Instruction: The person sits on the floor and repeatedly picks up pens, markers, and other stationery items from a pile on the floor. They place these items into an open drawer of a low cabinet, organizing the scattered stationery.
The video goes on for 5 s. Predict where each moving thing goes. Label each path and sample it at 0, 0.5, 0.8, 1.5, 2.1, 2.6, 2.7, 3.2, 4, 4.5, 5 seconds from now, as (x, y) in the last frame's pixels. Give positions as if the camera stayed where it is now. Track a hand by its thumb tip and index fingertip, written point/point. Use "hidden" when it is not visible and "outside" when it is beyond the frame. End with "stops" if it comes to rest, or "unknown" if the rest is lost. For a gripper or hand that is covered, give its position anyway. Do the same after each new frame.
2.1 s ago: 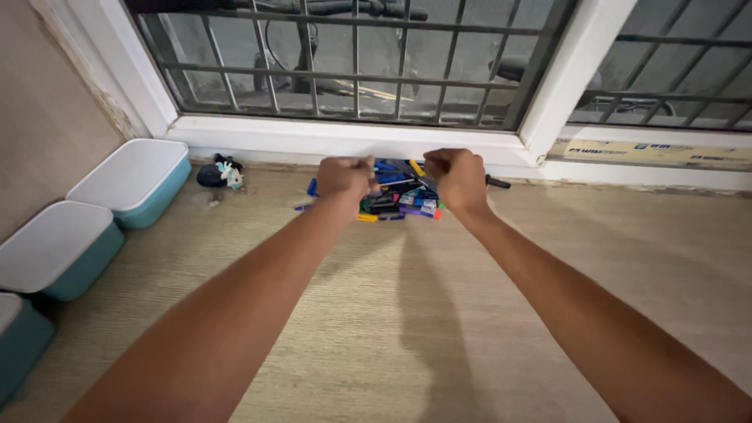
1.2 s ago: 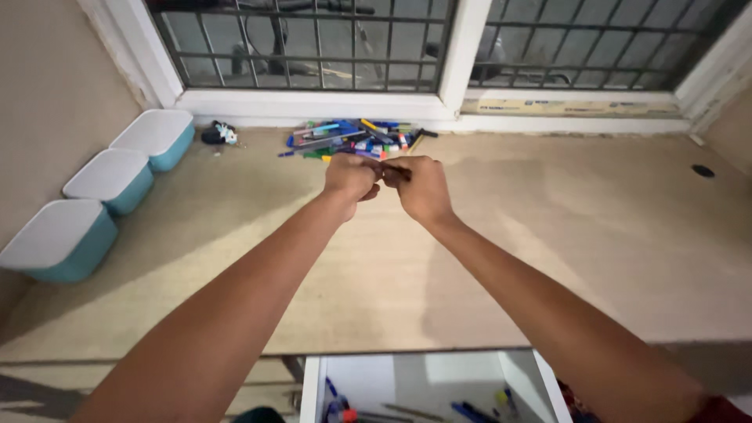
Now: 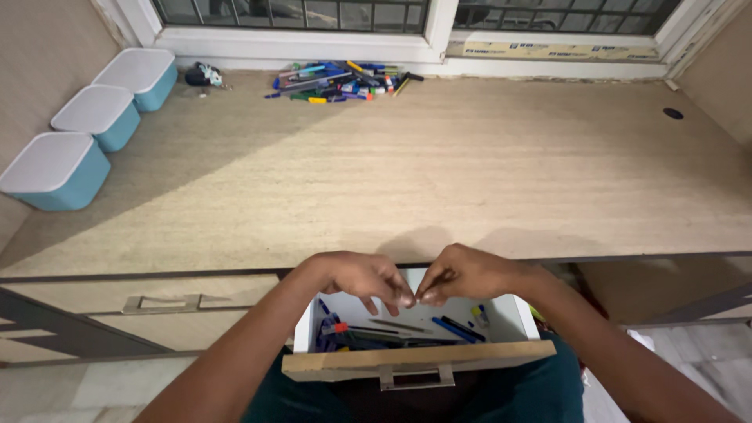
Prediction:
blue pen: (452, 330) (452, 330) (452, 330) (445, 330) (448, 311) (457, 268) (454, 260) (412, 205) (309, 102) (285, 71) (297, 79)
black marker: (463, 328) (463, 328) (463, 328) (466, 331) (468, 335) (452, 299) (448, 290) (417, 227) (390, 96) (368, 73) (329, 68)
thin stick with pale yellow end: (397, 324) (397, 324) (397, 324) (423, 328) (428, 308) (444, 275) (444, 263) (419, 194) (315, 97) (292, 70) hidden
left hand: (407, 304)/(408, 307) (395, 316)/(389, 295) (408, 340)/(408, 313) (406, 327)/(411, 326) (416, 315)/(422, 311) (442, 288)/(446, 284) (442, 280)/(445, 271) (415, 207)/(421, 198) (310, 108)/(308, 103) (286, 77)/(286, 72) (303, 83)/(304, 73)
right hand: (428, 298)/(422, 299) (440, 297)/(430, 282) (432, 315)/(438, 301) (456, 338)/(445, 326) (453, 319)/(442, 308) (457, 277)/(454, 267) (459, 266)/(456, 256) (434, 211)/(432, 198) (405, 104)/(403, 104) (369, 72)/(369, 68) (337, 71)/(336, 67)

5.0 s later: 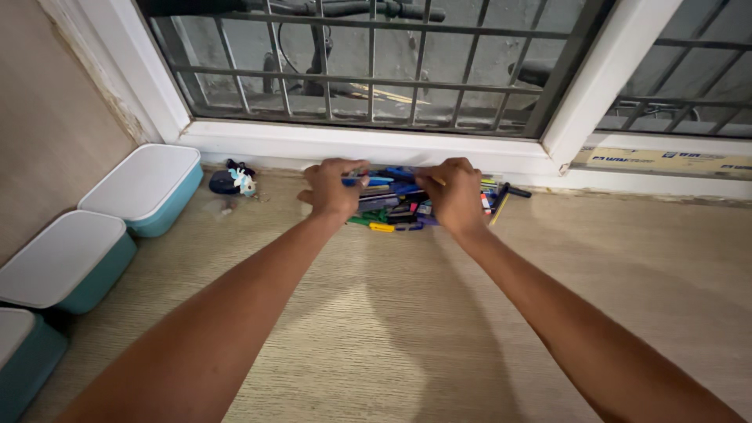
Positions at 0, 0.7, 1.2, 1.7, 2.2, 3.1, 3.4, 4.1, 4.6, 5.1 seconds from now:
blue pen: (357, 181) (366, 184) (373, 186) stops
left hand: (365, 185)/(367, 171) (435, 175)/(434, 179) (610, 364)/(605, 372) outside outside outside outside outside outside outside
right hand: (420, 178)/(419, 171) (468, 205)/(464, 188) (626, 410)/(609, 394) outside outside outside outside outside outside outside

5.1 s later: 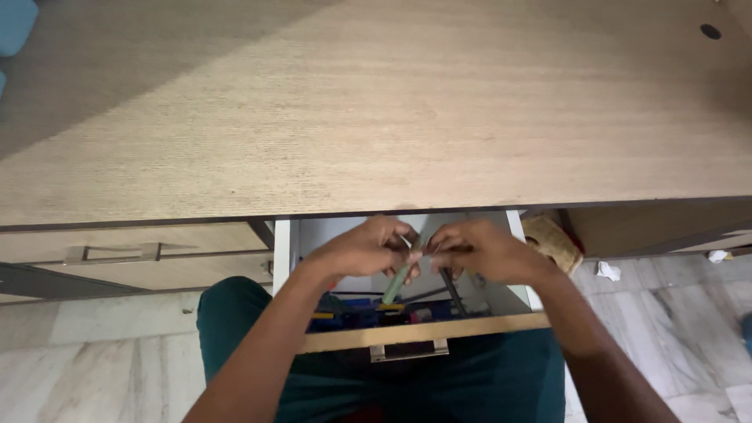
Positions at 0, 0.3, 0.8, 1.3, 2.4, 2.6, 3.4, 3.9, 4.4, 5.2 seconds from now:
olive green pen: (403, 273) (386, 197) (322, 96) (288, 4) outside outside outside outside outside outside
black pen: (452, 288) (425, 234) (405, 108) (395, 23) outside outside outside outside outside hidden
left hand: (420, 259)/(422, 260) (395, 171)/(401, 185) (340, 111)/(333, 97) (297, 31)/(295, 32) outside outside outside outside outside (317, 29)/(309, 33)
right hand: (432, 261)/(426, 252) (444, 200)/(437, 200) (430, 120)/(428, 113) (416, 32)/(413, 31) outside outside outside outside outside (419, 57)/(422, 42)

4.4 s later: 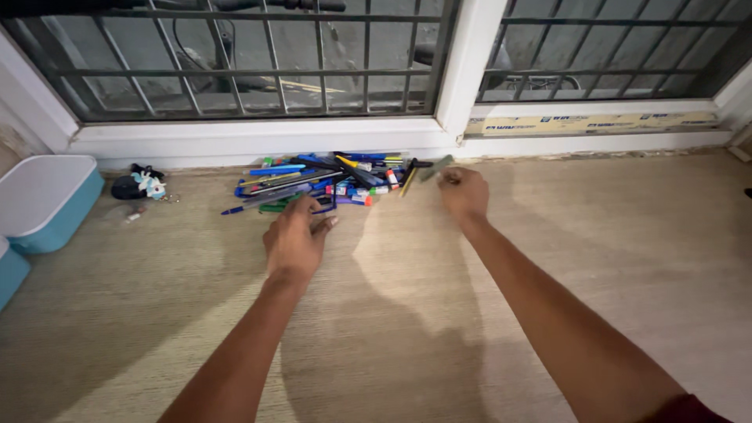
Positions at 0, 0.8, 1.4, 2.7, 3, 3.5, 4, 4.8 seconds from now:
left hand: (334, 221)/(315, 212) (331, 268)/(323, 269) outside/(361, 422) outside outside outside outside outside
right hand: (444, 182)/(445, 174) (445, 279)/(446, 262) outside/(481, 410) outside outside outside outside outside

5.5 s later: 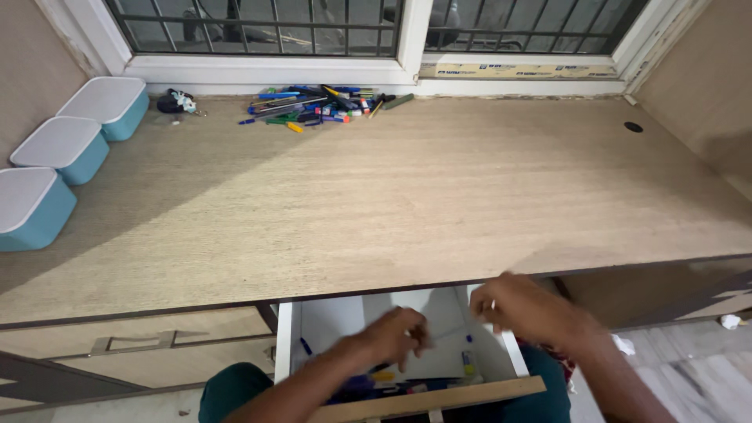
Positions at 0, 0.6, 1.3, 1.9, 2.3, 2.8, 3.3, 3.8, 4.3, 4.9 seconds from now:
gray pen refill: (456, 331) (396, 185) (363, 100) (355, 94) hidden hidden hidden hidden hidden hidden
left hand: (421, 346)/(424, 347) (323, 211)/(321, 204) (304, 130)/(299, 131) (299, 122)/(297, 119) (296, 118)/(295, 116) (338, 160)/(344, 157) (363, 209)/(373, 206) (387, 333)/(390, 330) (375, 359)/(383, 341) (389, 368)/(391, 351)
right hand: (481, 317)/(479, 318) (439, 200)/(437, 193) (395, 120)/(396, 116) (373, 110)/(377, 106) (380, 113)/(376, 111) (369, 155)/(367, 153) (376, 207)/(375, 204) (407, 331)/(400, 325) (415, 328)/(404, 327) (430, 329)/(416, 323)

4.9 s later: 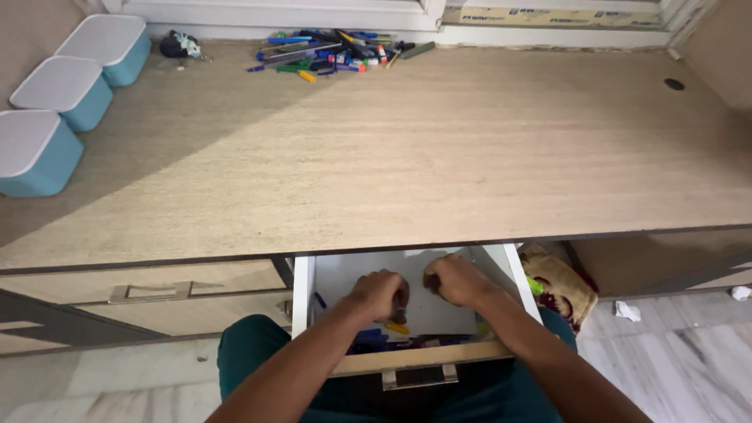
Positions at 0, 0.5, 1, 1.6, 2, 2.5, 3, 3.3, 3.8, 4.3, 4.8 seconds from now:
dark pen refill: (367, 308) (367, 308) (378, 303) (419, 252) (413, 172) (384, 81) (354, 54) (345, 53) hidden hidden hidden
small teal and black pen piece: hidden hidden hidden hidden (351, 173) (321, 93) (307, 72) (306, 67) hidden hidden hidden
left hand: (398, 322)/(401, 306) (383, 292)/(391, 287) (380, 283)/(381, 279) (402, 255)/(403, 259) (357, 180)/(354, 172) (321, 101)/(319, 102) (311, 69)/(307, 70) (308, 72)/(307, 63) (310, 73)/(308, 59) (309, 80)/(309, 71) (332, 124)/(332, 121)
right hand: (441, 287)/(426, 280) (407, 316)/(405, 301) (420, 298)/(411, 296) (436, 253)/(428, 254) (455, 179)/(449, 175) (419, 102)/(418, 100) (377, 68)/(380, 66) (369, 68)/(370, 58) (367, 70)/(363, 60) (374, 95)/(369, 84) (376, 142)/(364, 132)

